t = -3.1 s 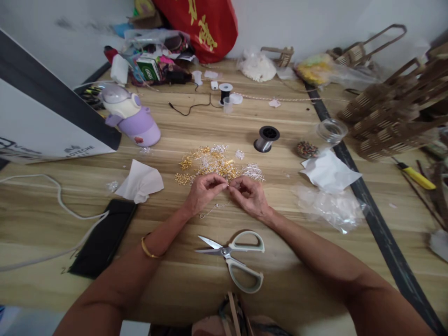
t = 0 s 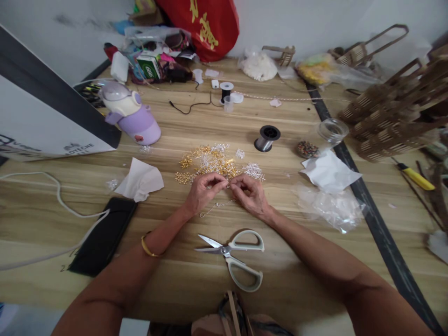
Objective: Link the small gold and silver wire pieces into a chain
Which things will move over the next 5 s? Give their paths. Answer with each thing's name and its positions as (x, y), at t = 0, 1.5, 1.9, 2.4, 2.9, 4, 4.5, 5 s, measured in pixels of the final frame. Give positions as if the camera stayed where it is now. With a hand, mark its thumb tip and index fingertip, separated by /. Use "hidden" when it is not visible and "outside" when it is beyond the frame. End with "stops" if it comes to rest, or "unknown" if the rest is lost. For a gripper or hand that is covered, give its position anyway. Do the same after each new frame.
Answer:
left hand: (228, 184)/(226, 187) (227, 183)/(222, 182) (225, 179)/(224, 178) (226, 182)/(224, 187) (231, 189)/(233, 186) (232, 189)/(229, 188) stops

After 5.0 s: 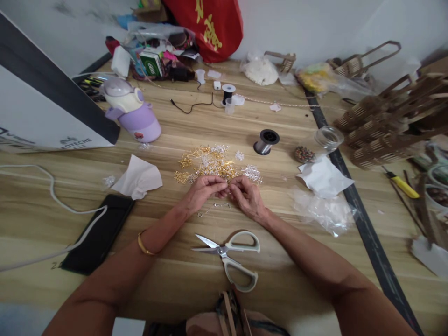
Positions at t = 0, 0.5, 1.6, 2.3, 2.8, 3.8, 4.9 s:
left hand: (228, 186)/(228, 187) (234, 195)/(230, 192) (229, 187)/(226, 185) (228, 187)/(226, 185) (229, 188)/(227, 185) (231, 190)/(228, 188) (227, 184)/(224, 188)

